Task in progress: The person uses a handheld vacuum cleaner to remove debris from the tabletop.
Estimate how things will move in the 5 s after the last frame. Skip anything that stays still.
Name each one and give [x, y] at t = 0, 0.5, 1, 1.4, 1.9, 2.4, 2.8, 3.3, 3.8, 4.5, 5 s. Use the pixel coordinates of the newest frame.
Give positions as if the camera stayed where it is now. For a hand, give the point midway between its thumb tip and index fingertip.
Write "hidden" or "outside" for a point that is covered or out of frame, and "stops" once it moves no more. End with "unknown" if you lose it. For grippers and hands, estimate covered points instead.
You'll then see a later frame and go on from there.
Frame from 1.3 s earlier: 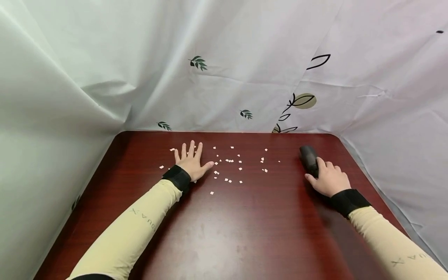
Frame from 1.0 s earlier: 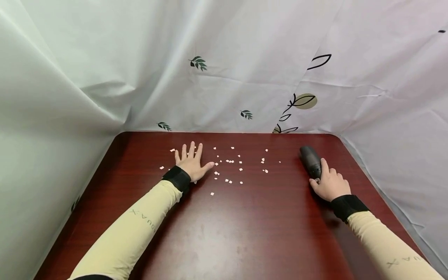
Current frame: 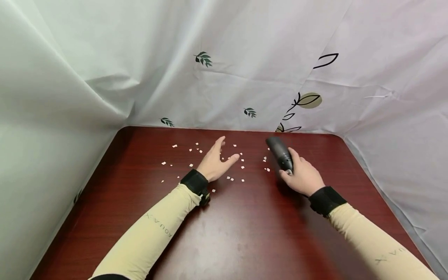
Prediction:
black handheld vacuum cleaner: [286, 163] [248, 165] [243, 168] [245, 166] [249, 164] [267, 171] [277, 176] [275, 177] [274, 178] [281, 179] [289, 170]
left hand: [232, 145] [240, 151] [237, 151] [236, 149] [236, 149] [257, 164] [265, 170] [263, 173] [261, 173] [268, 173] [280, 164]
right hand: [289, 160] [249, 163] [243, 166] [246, 164] [256, 175] [280, 175] [290, 178] [290, 177] [286, 178] [294, 179] [299, 173]

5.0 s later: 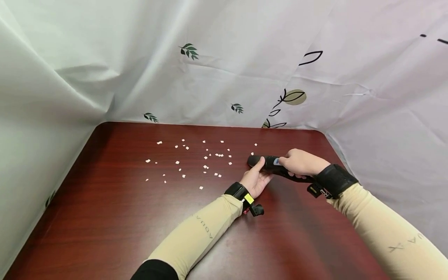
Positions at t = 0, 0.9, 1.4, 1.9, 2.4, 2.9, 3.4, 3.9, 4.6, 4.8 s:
black handheld vacuum cleaner: [277, 166] [279, 159] [292, 161] [277, 153] [279, 155] [278, 154] [274, 150] [269, 161] [259, 161] [257, 160]
left hand: [267, 160] [272, 154] [286, 157] [270, 147] [272, 150] [271, 148] [266, 145] [263, 155] [252, 156] [251, 155]
right hand: [286, 168] [286, 163] [297, 167] [282, 159] [287, 161] [287, 156] [281, 147] [281, 160] [268, 159] [266, 159]

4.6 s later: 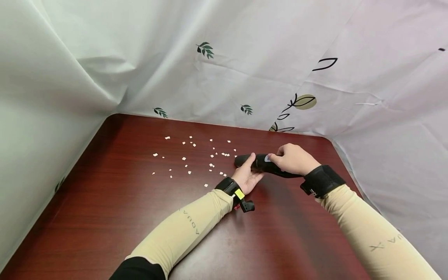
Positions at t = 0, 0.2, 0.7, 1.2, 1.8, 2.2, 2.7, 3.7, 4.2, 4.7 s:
black handheld vacuum cleaner: [266, 163] [264, 162] [262, 159] [259, 155] [251, 145] [249, 145] [254, 152] [252, 155] [245, 153] [242, 155]
left hand: [259, 158] [258, 156] [255, 152] [251, 148] [244, 138] [242, 138] [246, 145] [243, 151] [235, 150] [231, 152]
right hand: [276, 162] [274, 161] [271, 157] [268, 154] [260, 145] [258, 144] [262, 149] [259, 149] [252, 148] [248, 148]

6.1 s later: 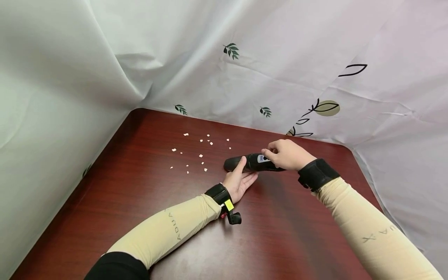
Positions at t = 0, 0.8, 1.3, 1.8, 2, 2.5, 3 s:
black handheld vacuum cleaner: [259, 163] [269, 170] [277, 172] [266, 172] [256, 172] [244, 167] [240, 165]
left hand: [248, 162] [260, 170] [268, 173] [256, 173] [248, 173] [236, 170] [230, 167]
right hand: [268, 157] [280, 163] [287, 166] [278, 165] [263, 163] [253, 161] [247, 158]

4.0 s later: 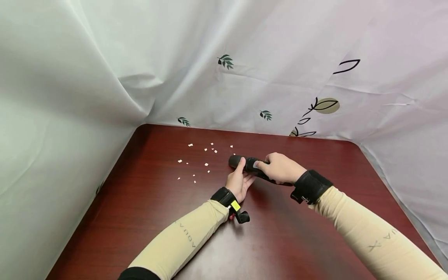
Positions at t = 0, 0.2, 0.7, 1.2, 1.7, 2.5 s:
black handheld vacuum cleaner: [256, 167] [257, 165] [255, 162] [254, 158] [253, 155] [246, 154]
left hand: [248, 162] [248, 160] [246, 155] [246, 152] [244, 149] [238, 148]
right hand: [263, 170] [262, 170] [260, 164] [260, 163] [258, 159] [251, 158]

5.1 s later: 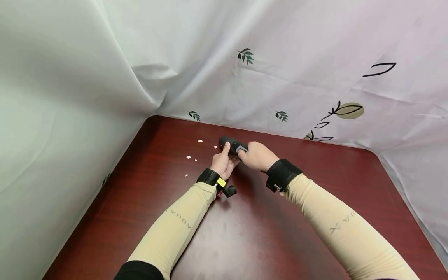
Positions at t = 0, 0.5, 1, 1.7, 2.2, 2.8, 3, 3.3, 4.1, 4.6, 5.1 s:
black handheld vacuum cleaner: [240, 150] [235, 154] [242, 158] [235, 152] [243, 156] [249, 161] [249, 163] [252, 166] [245, 163] [241, 164] [238, 166]
left hand: [232, 144] [227, 148] [232, 153] [228, 146] [233, 149] [241, 158] [242, 160] [243, 164] [236, 160] [231, 161] [229, 163]
right hand: [245, 154] [241, 158] [249, 162] [242, 154] [250, 158] [257, 163] [258, 164] [260, 166] [253, 164] [249, 165] [246, 167]

